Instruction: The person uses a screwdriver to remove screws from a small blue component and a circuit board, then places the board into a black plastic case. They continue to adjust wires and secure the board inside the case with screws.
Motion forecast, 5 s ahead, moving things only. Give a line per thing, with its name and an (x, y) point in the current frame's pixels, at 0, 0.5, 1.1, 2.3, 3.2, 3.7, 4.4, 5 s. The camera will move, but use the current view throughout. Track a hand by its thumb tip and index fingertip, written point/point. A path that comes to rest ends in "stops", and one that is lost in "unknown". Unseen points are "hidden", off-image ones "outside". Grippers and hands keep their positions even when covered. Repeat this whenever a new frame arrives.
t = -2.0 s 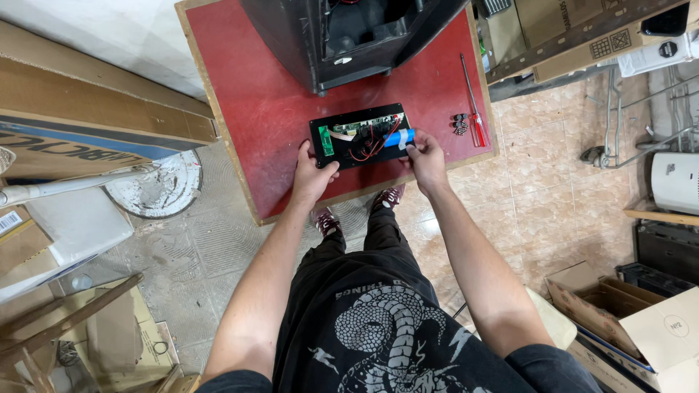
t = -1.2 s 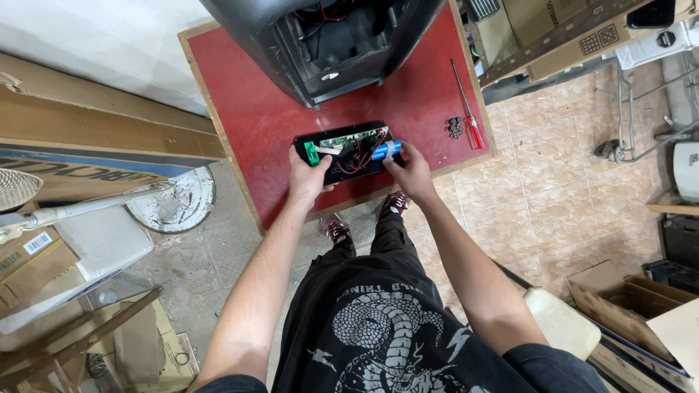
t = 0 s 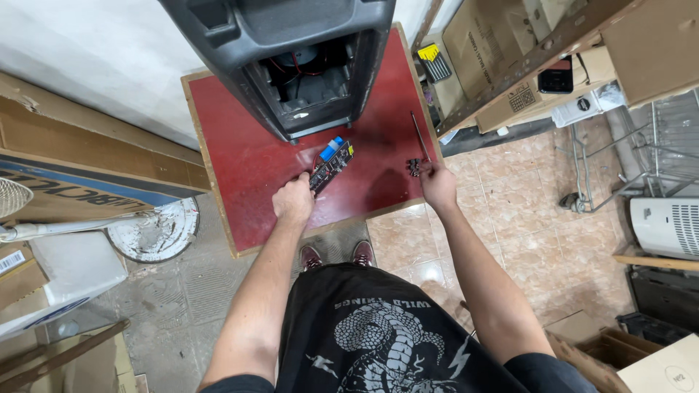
red-handled screwdriver: (423, 147) (422, 147) (384, 154) (379, 186) (379, 187) (380, 187) (380, 186) (380, 181)
left hand: (313, 193)/(307, 178) (313, 194)/(308, 182) (312, 196)/(310, 183) (319, 178)/(322, 171) (317, 179)/(320, 168) stops
right hand: (424, 167)/(420, 167) (426, 173)/(435, 164) (389, 177)/(392, 164) (390, 202)/(386, 194) (393, 201)/(387, 193) (393, 197)/(386, 192) (395, 194)/(388, 195) (390, 196)/(395, 176)

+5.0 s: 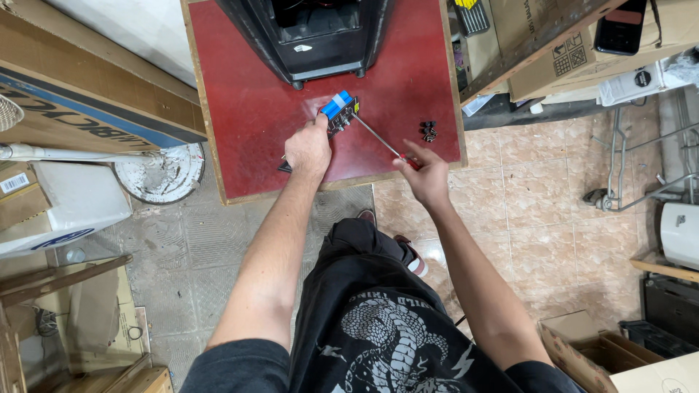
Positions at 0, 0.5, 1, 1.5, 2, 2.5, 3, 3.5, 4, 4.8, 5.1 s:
left hand: (317, 139)/(322, 120) (316, 139)/(319, 119) (317, 139)/(320, 119) (317, 138)/(320, 122) (316, 132)/(318, 114) (316, 133)/(324, 108) (318, 135)/(323, 108) (332, 132)/(317, 112) stops
right hand: (394, 162)/(403, 140) (409, 150)/(409, 152) (409, 149)/(408, 153) (423, 144)/(416, 149) (412, 152)/(413, 152) (414, 148)/(410, 160) (415, 154)/(414, 154) (416, 148)/(410, 160) (409, 162)/(418, 153) (415, 150)/(411, 166) (405, 160)/(418, 150)

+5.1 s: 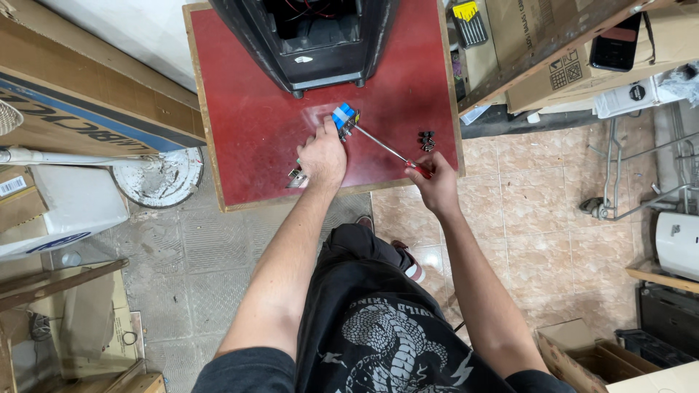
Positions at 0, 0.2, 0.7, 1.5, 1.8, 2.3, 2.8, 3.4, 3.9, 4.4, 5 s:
right hand: (404, 170)/(417, 159) (434, 149)/(427, 153) (411, 167)/(421, 155) (423, 161)/(416, 174) (409, 168)/(420, 161) (412, 167)/(421, 156) (413, 169)/(425, 161) (417, 165)/(424, 161) (413, 172)/(424, 163) (409, 177)/(418, 166) (413, 169)/(423, 161)

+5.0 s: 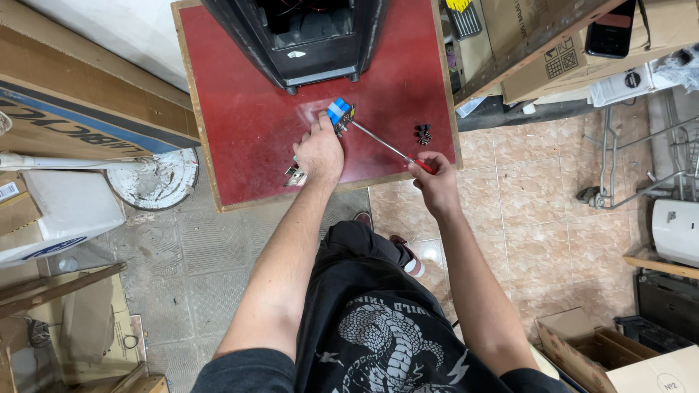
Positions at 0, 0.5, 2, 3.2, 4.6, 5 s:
red-handled screwdriver: (393, 148) (390, 153) (390, 151) (377, 93) (453, 113) (402, 130)
right hand: (409, 165)/(419, 157) (402, 175)/(413, 165) (407, 169)/(406, 169) (342, 123)/(348, 120) (432, 141)/(433, 138) (406, 148)/(405, 141)

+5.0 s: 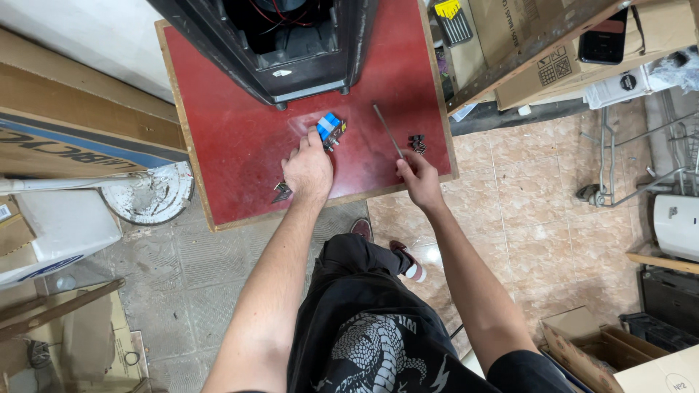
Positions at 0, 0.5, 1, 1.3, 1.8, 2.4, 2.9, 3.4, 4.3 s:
red-handled screwdriver: (394, 142) (375, 163) (375, 163) (375, 162) (374, 162) (374, 164) (379, 160) stops
right hand: (399, 160)/(397, 153) (392, 179)/(387, 168) (392, 177)/(387, 166) (392, 176)/(387, 165) (391, 177)/(386, 166) (389, 171)/(384, 174) (394, 170)/(402, 157) (397, 175)/(404, 167) (419, 162)/(407, 164)

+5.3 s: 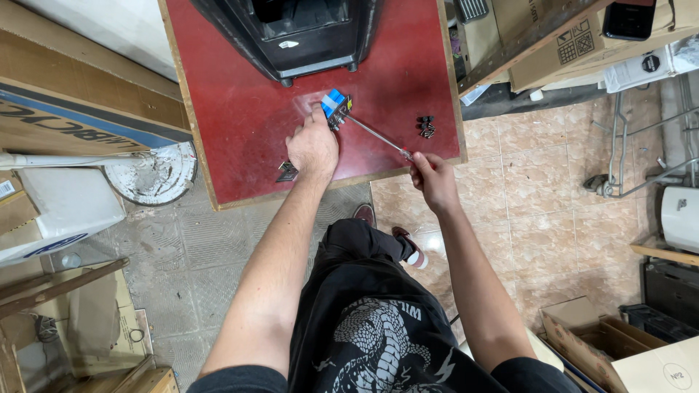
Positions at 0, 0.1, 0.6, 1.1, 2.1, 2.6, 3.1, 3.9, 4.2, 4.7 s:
right hand: (415, 152)/(410, 157) (406, 161)/(410, 152) (419, 153)/(412, 172) (432, 145)/(410, 153) (406, 160)/(416, 149) (402, 161)/(413, 152) (414, 151)/(408, 166) (401, 163)/(409, 150) (433, 146)/(410, 155) (409, 162)/(417, 144)

